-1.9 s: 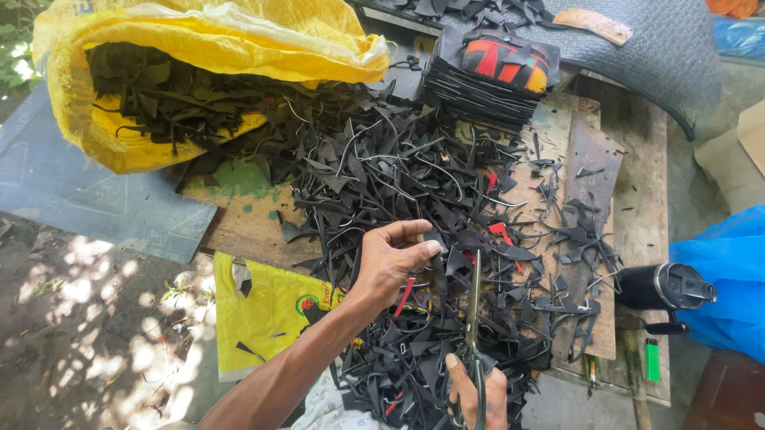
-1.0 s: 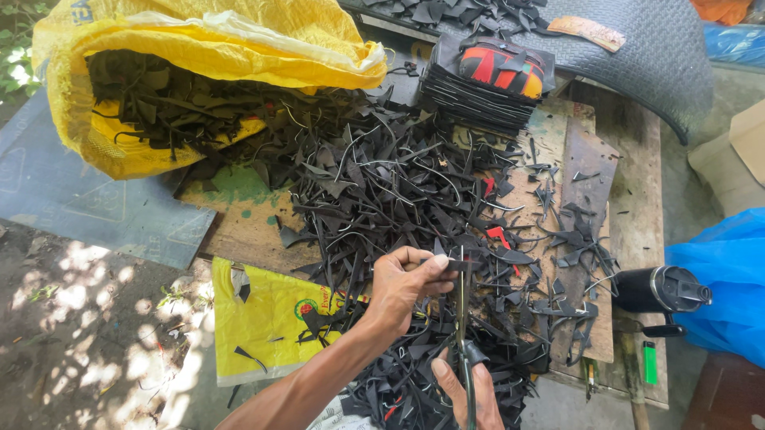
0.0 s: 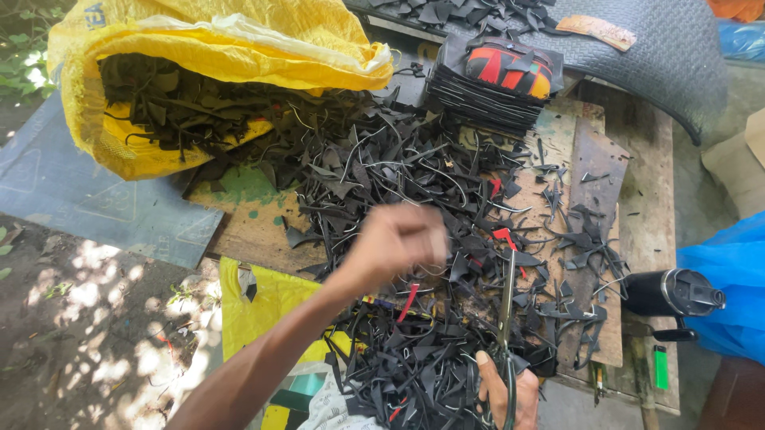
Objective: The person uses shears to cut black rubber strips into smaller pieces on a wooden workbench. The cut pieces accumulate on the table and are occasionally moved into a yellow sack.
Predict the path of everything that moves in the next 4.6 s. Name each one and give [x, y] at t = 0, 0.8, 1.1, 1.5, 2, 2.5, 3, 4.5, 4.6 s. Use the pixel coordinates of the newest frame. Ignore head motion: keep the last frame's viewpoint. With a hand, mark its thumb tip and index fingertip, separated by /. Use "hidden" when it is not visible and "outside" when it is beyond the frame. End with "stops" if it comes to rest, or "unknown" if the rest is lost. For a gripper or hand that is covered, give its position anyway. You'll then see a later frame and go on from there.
metal shears with black handles: [503, 343] [499, 345] [517, 334] [495, 285] [458, 224] [522, 287] [524, 294] [474, 333] [467, 335]
heap of black rubber scraps: [394, 182] [394, 182] [394, 182] [371, 189] [364, 160] [361, 166] [370, 171] stops
left hand: [443, 249]/[443, 236] [443, 278]/[445, 253] [380, 245]/[328, 195] [376, 218]/[311, 194] [387, 160]/[346, 125] [388, 260]/[401, 237] [391, 233]/[393, 220] [416, 232]/[416, 216] [419, 239]/[415, 215]
right hand: [482, 357]/[482, 378] [482, 363]/[480, 372] [496, 347]/[503, 353] [486, 282]/[504, 292] [441, 231]/[451, 250] [509, 301]/[519, 309] [509, 305]/[520, 319] [449, 357]/[455, 368] [444, 364]/[451, 374]

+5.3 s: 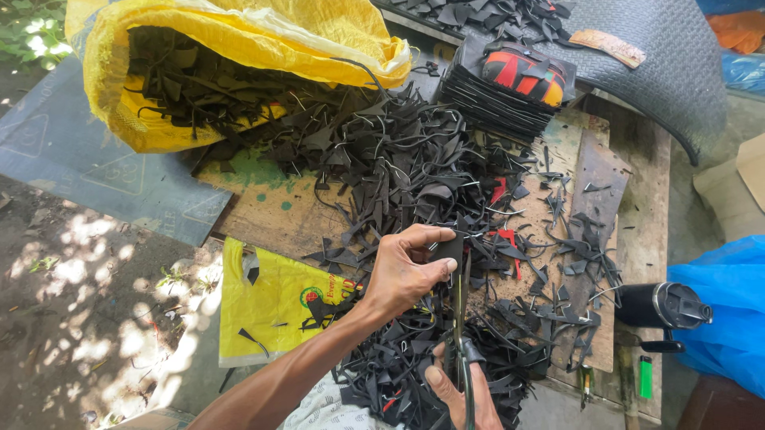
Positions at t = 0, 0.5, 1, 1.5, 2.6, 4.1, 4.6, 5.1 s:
small black rubber piece: [451, 252] [452, 253] [455, 256] [456, 261] [461, 273] [461, 279] [464, 285] [451, 269]
left hand: [453, 266]/[455, 237] [455, 268]/[455, 239] [459, 270]/[459, 243] [459, 276]/[460, 250] [463, 286]/[464, 262] [463, 291]/[465, 268] [467, 298]/[467, 276] [450, 272]/[438, 231]
right hand: [431, 371]/[440, 354] [427, 360]/[439, 354] [437, 354]/[442, 366] [445, 372]/[448, 382] [433, 364]/[440, 366] [442, 359]/[444, 379] stops

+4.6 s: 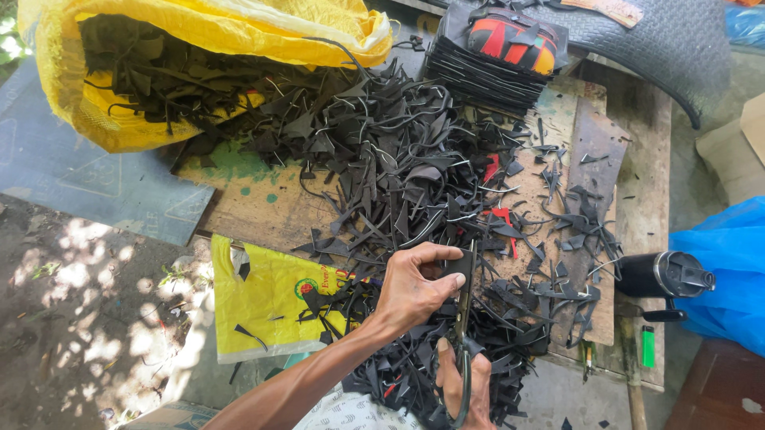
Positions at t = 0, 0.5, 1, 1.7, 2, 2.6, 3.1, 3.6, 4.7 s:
metal shears with black handles: [461, 332] [461, 328] [455, 326] [457, 323] [459, 325] [460, 332] [460, 338] [463, 332] [497, 329]
small black rubber piece: [458, 266] [444, 251] [444, 238] [448, 251] [451, 256] [455, 263] [456, 266] [462, 270] hidden
left hand: [461, 280]/[461, 257] [444, 254]/[430, 212] [444, 242]/[443, 224] [452, 263]/[455, 238] [455, 268]/[458, 241] [458, 276]/[460, 249] [458, 281]/[461, 252] [462, 287]/[451, 246] [426, 165]/[429, 150]
right hand: [442, 342]/[441, 368] [442, 339]/[441, 363] [431, 355]/[433, 350] [427, 349]/[435, 341] [432, 347]/[438, 347] [446, 355]/[445, 372] [445, 357]/[440, 372] [444, 339]/[443, 363] [480, 349]/[473, 356]

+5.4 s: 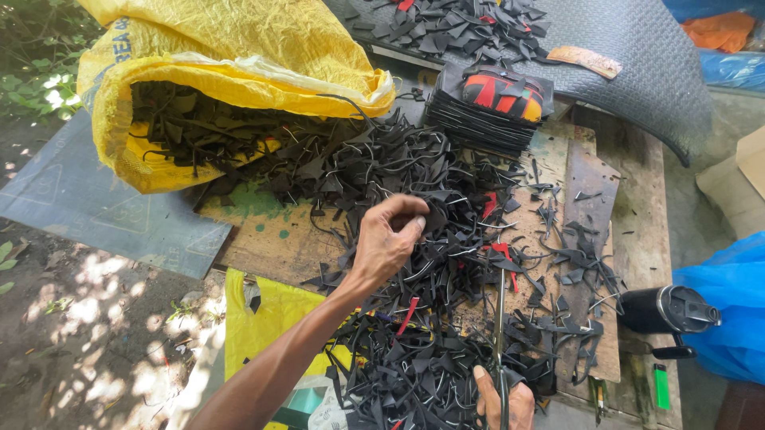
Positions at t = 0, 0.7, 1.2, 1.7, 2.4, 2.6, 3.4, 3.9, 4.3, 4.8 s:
metal shears with black handles: [498, 355] [497, 354] [485, 355] [455, 361] [459, 346] [461, 348] [461, 356] [461, 349] [469, 347] [457, 354]
small black rubber piece: [430, 217] [434, 236] [433, 245] [440, 249] [446, 268] [448, 270] [448, 277] [450, 283] [447, 275] [443, 268]
left hand: [423, 223]/[426, 210] [424, 244]/[427, 239] [434, 253]/[438, 235] [438, 259]/[442, 236] [448, 277]/[452, 257] [451, 278]/[454, 258] [452, 285]/[455, 264] [455, 293]/[457, 272] [446, 283]/[448, 264] [440, 273]/[442, 257]
right hand: [482, 380]/[474, 374] [482, 377]/[472, 373] [481, 403]/[463, 375] [433, 403]/[443, 385] [428, 375]/[441, 367] [437, 370]/[444, 374] [446, 373]/[448, 394] [444, 365]/[445, 387] [450, 367]/[451, 388] [437, 370]/[443, 383]

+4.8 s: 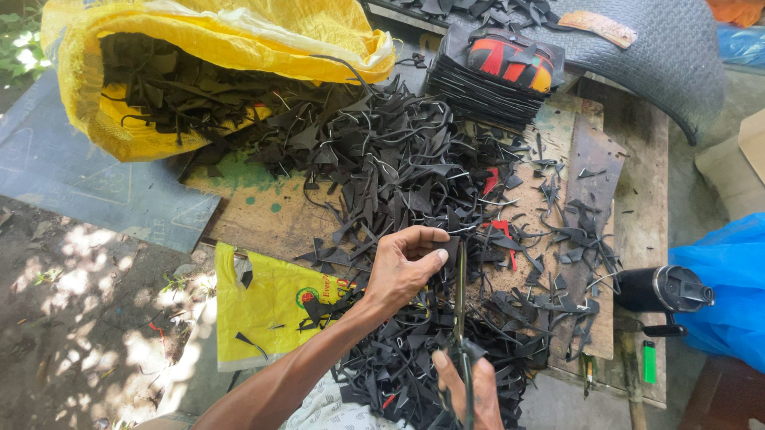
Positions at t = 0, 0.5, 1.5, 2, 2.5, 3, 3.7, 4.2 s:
metal shears with black handles: [458, 336] [458, 332] [461, 342] [461, 343] [484, 337] [493, 344] [488, 338] [516, 346]
heap of black rubber scraps: [402, 158] [402, 158] [402, 158] [402, 158] [402, 158] [402, 158] [402, 158] [406, 179]
small black rubber piece: [447, 250] [453, 258] [456, 265] [458, 272] hidden hidden hidden hidden
small black rubber piece: hidden hidden hidden hidden hidden [435, 196] [454, 212] hidden
left hand: [445, 255]/[447, 238] [455, 268]/[457, 247] [461, 274]/[461, 253] [463, 284]/[464, 262] [464, 313]/[469, 295] [452, 196]/[450, 176] [442, 203]/[444, 188] [446, 290]/[437, 201]
right hand: [438, 352]/[443, 364] [434, 356]/[438, 351] [446, 358]/[442, 374] [440, 354]/[439, 372] [455, 357]/[457, 359] [473, 361]/[473, 375] [470, 354]/[468, 371] [488, 368]/[489, 358]

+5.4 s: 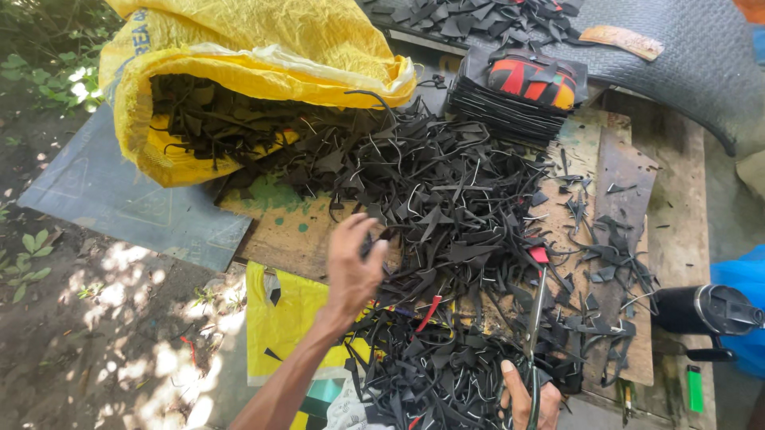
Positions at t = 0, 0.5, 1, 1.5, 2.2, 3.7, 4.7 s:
metal shears with black handles: [531, 354] [531, 356] [527, 354] [525, 355] [504, 359] [489, 347] [488, 354]
small black rubber piece: hidden hidden hidden hidden [467, 254] [487, 282] [483, 286]
left hand: [381, 245]/[371, 221] [464, 265]/[466, 252] [460, 250]/[457, 231] [424, 280]/[429, 271] [461, 262]/[463, 243] [483, 293]/[485, 270] [482, 291]/[485, 276]
right hand: [511, 377]/[502, 366] [509, 376]/[503, 370] [505, 366]/[503, 387] [504, 368]/[501, 380] [477, 378]/[481, 389] [466, 364]/[469, 377] [461, 370]/[465, 381]

